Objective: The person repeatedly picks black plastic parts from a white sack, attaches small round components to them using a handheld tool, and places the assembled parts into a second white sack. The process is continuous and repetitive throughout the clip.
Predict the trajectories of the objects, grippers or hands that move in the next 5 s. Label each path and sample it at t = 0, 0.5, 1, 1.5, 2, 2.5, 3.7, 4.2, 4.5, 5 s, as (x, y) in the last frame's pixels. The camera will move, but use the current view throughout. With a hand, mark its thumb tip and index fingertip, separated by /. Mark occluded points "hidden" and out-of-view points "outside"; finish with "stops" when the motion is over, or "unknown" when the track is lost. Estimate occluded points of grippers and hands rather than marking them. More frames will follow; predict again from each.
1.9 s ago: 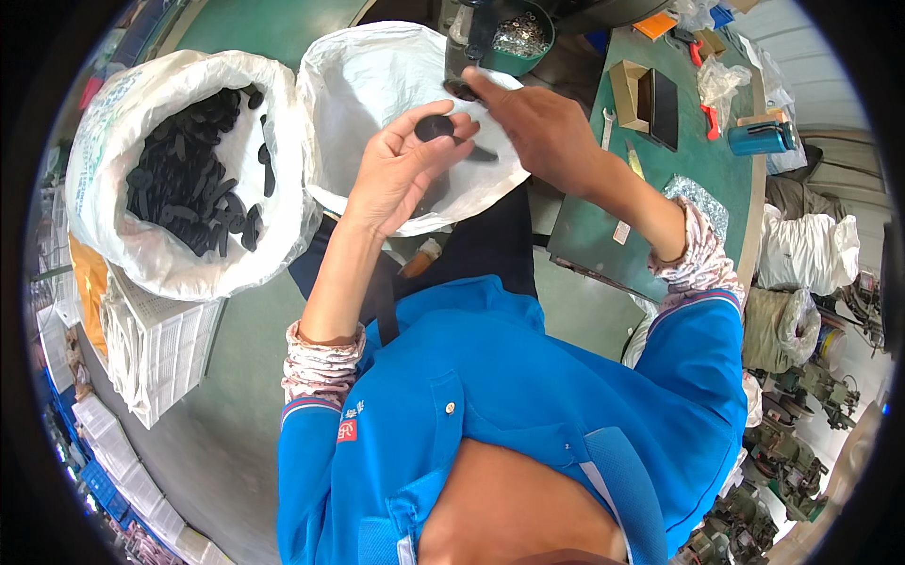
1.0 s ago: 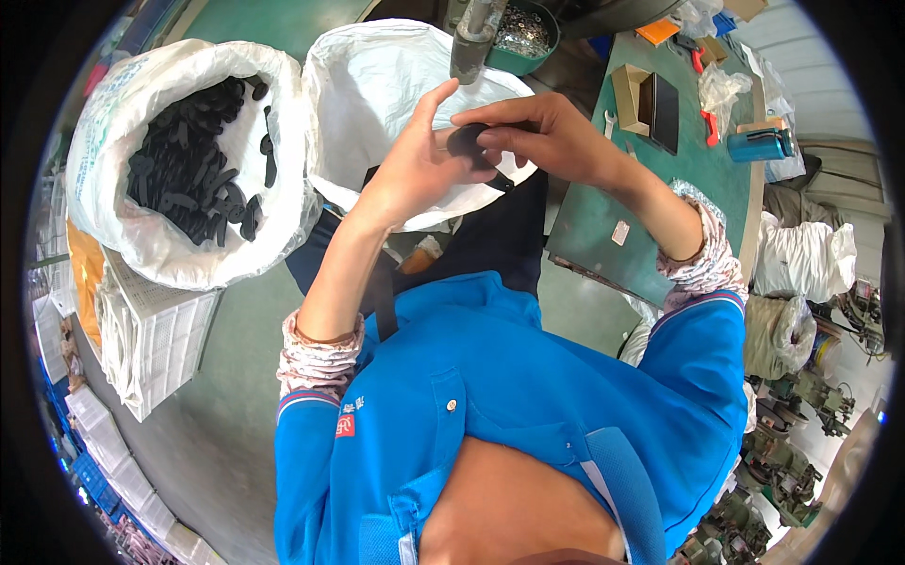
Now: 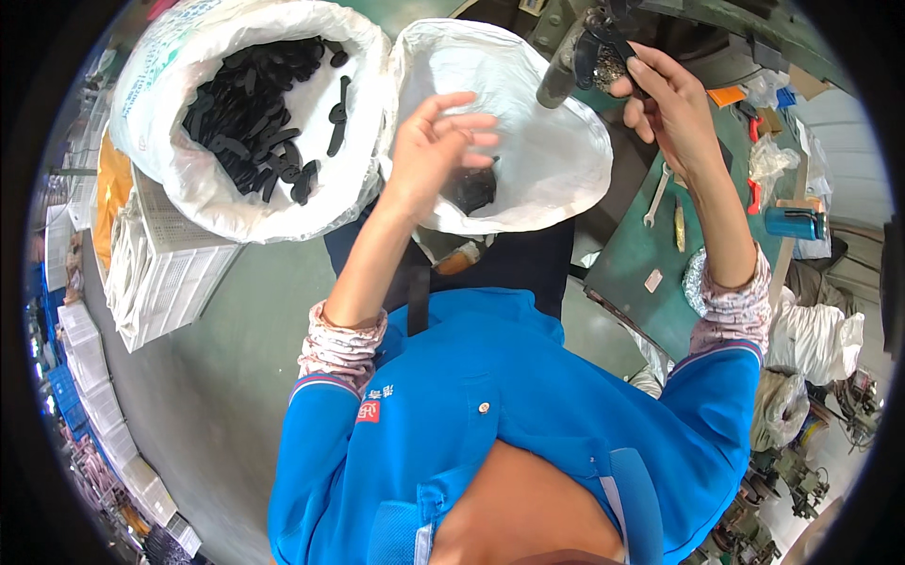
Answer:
bunch of black plastic parts: hidden hidden hidden hidden (332, 83) (343, 79) (290, 108) (314, 121) (337, 123) (424, 97)
black plastic hinged arm: hidden hidden hidden hidden hidden hidden hidden hidden (380, 66) (477, 73)
left hand: (465, 132)/(471, 98) (278, 95)/(265, 65) (275, 63)/(294, 31) (279, 97)/(293, 63) (301, 104)/(332, 64) (313, 103)/(352, 56) (267, 89)/(268, 89) (285, 103)/(294, 94) (307, 106)/(326, 96) (409, 86)/(440, 73)
right hand: (635, 60)/(618, 46) (640, 64)/(629, 45) (534, 238)/(531, 214) (528, 232)/(519, 214) (514, 239)/(504, 224) (510, 243)/(500, 225) (482, 228)/(472, 212) (367, 109)/(355, 91) (400, 67)/(389, 48) (499, 170)/(465, 145)

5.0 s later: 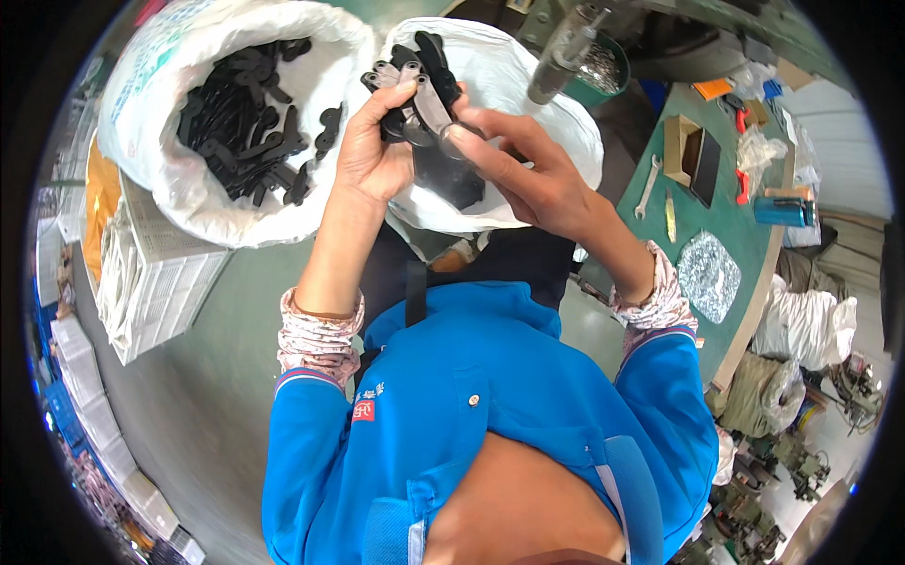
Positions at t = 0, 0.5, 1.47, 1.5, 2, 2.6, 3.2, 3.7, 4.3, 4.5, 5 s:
bunch of black plastic parts: (417, 96) (471, 105) (472, 90) (471, 89) (468, 87) (480, 94) (484, 102) (481, 100) (461, 80) (464, 82) (485, 116)
black plastic hinged arm: (470, 71) (571, 94) (608, 37) (606, 36) hidden hidden hidden hidden hidden hidden hidden
black plastic hinged arm: hidden hidden hidden hidden hidden (541, 102) (547, 110) (592, 87) (584, 30) (597, 54) hidden
black plastic hinged arm: hidden hidden hidden hidden hidden hidden hidden hidden (514, 121) (516, 117) (597, 107)
left hand: (402, 85)/(432, 72) (479, 102)/(495, 93) (484, 102)/(490, 72) (482, 99)/(488, 71) (482, 101)/(494, 79) (509, 121)/(507, 89) (519, 123)/(519, 92) (514, 141)/(513, 89) (491, 101)/(489, 74) (491, 97)/(489, 72) (510, 146)/(513, 118)
right hand: (493, 167)/(461, 143) (585, 101)/(568, 76) outside/(596, 2) outside/(592, 1) (520, 163)/(505, 147) (557, 119)/(536, 103) (561, 117)/(549, 108) (608, 93)/(597, 71) (596, 17)/(578, 13) (544, 118)/(545, 101) (599, 111)/(582, 96)

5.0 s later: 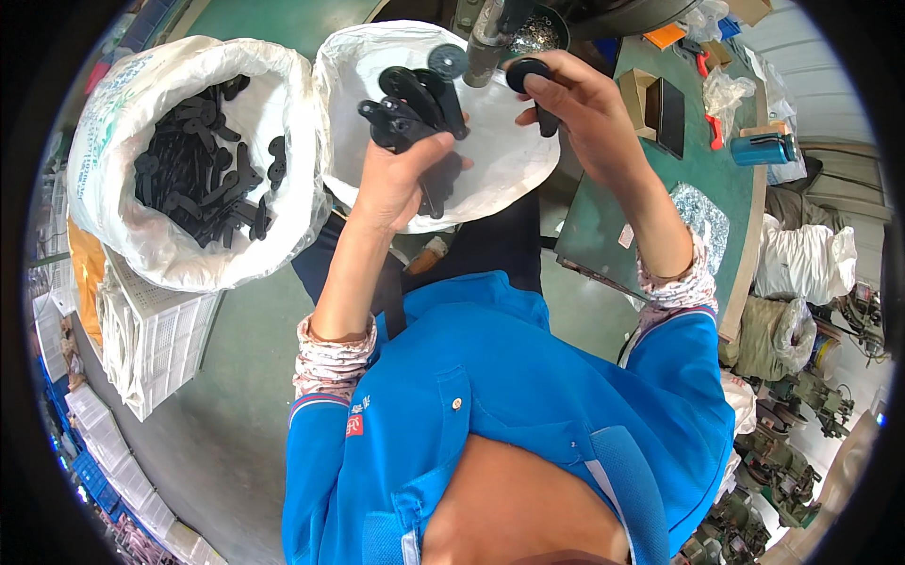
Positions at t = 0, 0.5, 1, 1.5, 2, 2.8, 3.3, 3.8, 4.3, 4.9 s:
bunch of black plastic parts: (417, 113) (419, 117) (411, 106) (434, 125) (436, 125) (432, 130) (419, 133) (397, 135) (403, 128) (440, 137)
black plastic hinged arm: (529, 78) (532, 29) (508, 13) hidden hidden hidden hidden hidden hidden hidden
black plastic hinged arm: hidden hidden hidden (484, 89) (490, 93) (509, 10) (531, 42) hidden hidden hidden
black plastic hinged arm: hidden hidden hidden hidden hidden hidden hidden (502, 99) (521, 10) (506, 28)
left hand: (448, 138)/(448, 108) (453, 140)/(452, 109) (433, 124)/(446, 91) (450, 146)/(471, 104) (469, 154)/(471, 113) (453, 142)/(465, 104) (446, 132)/(442, 103) (427, 124)/(420, 95) (382, 106)/(418, 85) (446, 120)/(453, 86)
right hand: (532, 82)/(511, 70) (548, 27)/(528, 8) outside/(485, 1) (503, 140)/(476, 127) (513, 98)/(496, 64) outside (537, 73)/(510, 71) (515, 98)/(503, 84) outside (535, 115)/(522, 87)

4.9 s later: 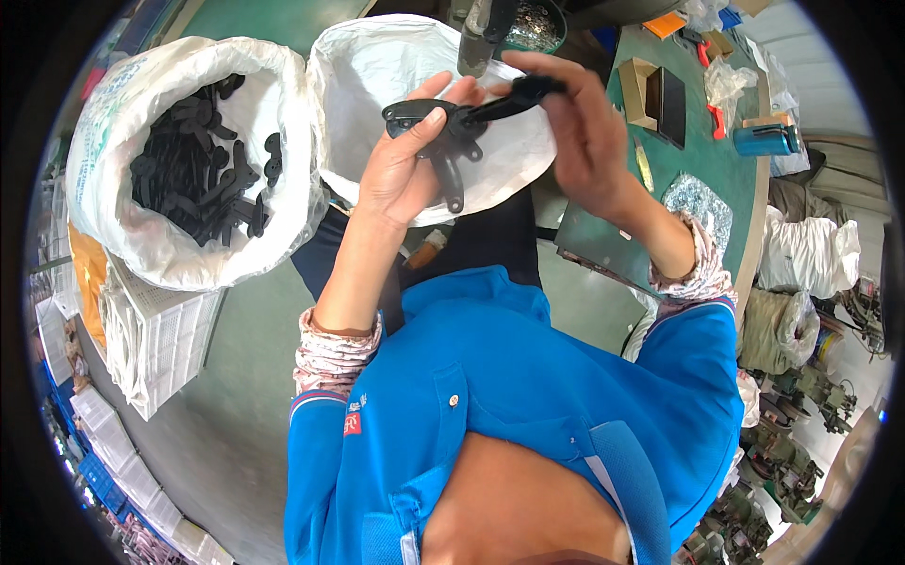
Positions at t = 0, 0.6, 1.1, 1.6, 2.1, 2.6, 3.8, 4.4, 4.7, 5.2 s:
black plastic hinged arm: (527, 90) (510, 61) (511, 0) (482, 14) hidden hidden hidden hidden hidden hidden
black plastic arm with round cap: hidden (412, 129) (445, 167) (471, 191) (490, 95) outside hidden hidden hidden hidden
black plastic arm with round socket: hidden hidden (417, 102) (432, 103) (478, 131) (466, 1) hidden hidden hidden hidden
left hand: (440, 113)/(448, 78) (452, 113)/(453, 84) (425, 115)/(425, 89) (435, 105)/(435, 85) (475, 125)/(477, 90) (444, 125)/(449, 102) (182, 194)/(144, 181) (185, 189)/(150, 171) (186, 185)/(151, 174) (195, 184)/(162, 162)
right hand: (531, 107)/(517, 78) (526, 59)/(507, 48) outside (493, 202)/(480, 198) (505, 104)/(489, 86) outside (459, 203)/(445, 183) (426, 228)/(409, 217) stops

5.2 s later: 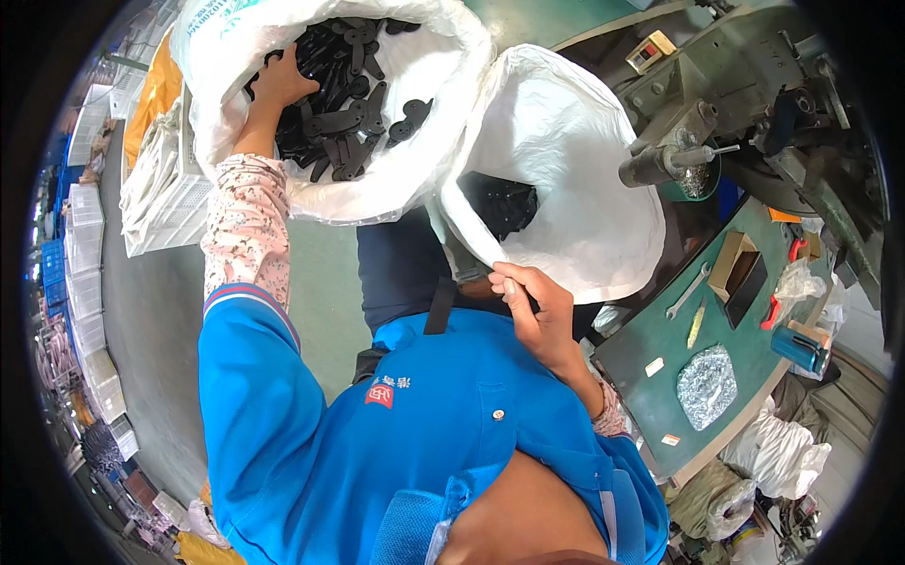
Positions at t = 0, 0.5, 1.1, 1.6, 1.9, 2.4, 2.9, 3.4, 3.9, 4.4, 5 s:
bunch of black plastic parts: hidden hidden hidden hidden hidden (362, 54) (349, 71) (366, 82) (381, 103) (386, 103) (341, 120)
left hand: (311, 86)/(292, 43) (370, 105)/(370, 47) (406, 98)/(400, 45) (408, 75)/(381, 38) (397, 71)/(383, 50) (386, 66)/(367, 42) (333, 42)/(343, 40) (353, 65)/(355, 58) (360, 76)/(372, 70) (372, 96)/(397, 86) (328, 95)/(346, 73)
right hand: (509, 285)/(500, 268) (517, 281)/(507, 265) (514, 291)/(509, 274) (513, 297)/(508, 281) (511, 294)/(505, 276) (505, 296)/(499, 279) (509, 296)/(504, 278) (473, 220)/(464, 200) (430, 133)/(411, 114) (441, 181)/(402, 164) (699, 206)/(702, 175)

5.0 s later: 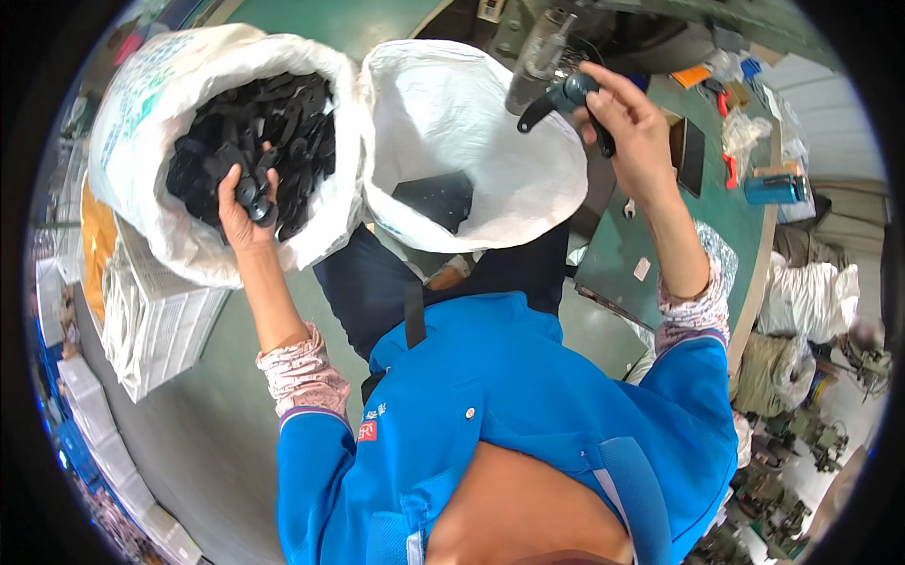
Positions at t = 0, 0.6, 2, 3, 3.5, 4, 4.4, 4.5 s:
bunch of black plastic parts: (254, 186) (416, 126) (489, 211) (487, 184) (484, 180) stops
black plastic hinged arm: (575, 92) (558, 35) hidden hidden hidden hidden hidden hidden
black plastic arm with round cap: hidden hidden (525, 103) (550, 145) (546, 128) (551, 120) (549, 144) (553, 143)
left hand: (235, 170)/(243, 145) (418, 144)/(410, 80) (478, 243)/(507, 183) (494, 215)/(503, 142) (489, 210)/(493, 136) (492, 207)/(495, 134) (501, 210)/(500, 136) (500, 208)/(499, 135)
right hand: (587, 97)/(578, 70) (576, 8)/(559, 11) (551, 130)/(518, 103) (550, 132)/(545, 147) (553, 127)/(541, 112) (553, 119)/(542, 114) (551, 138)/(535, 130) (554, 138)/(538, 130)

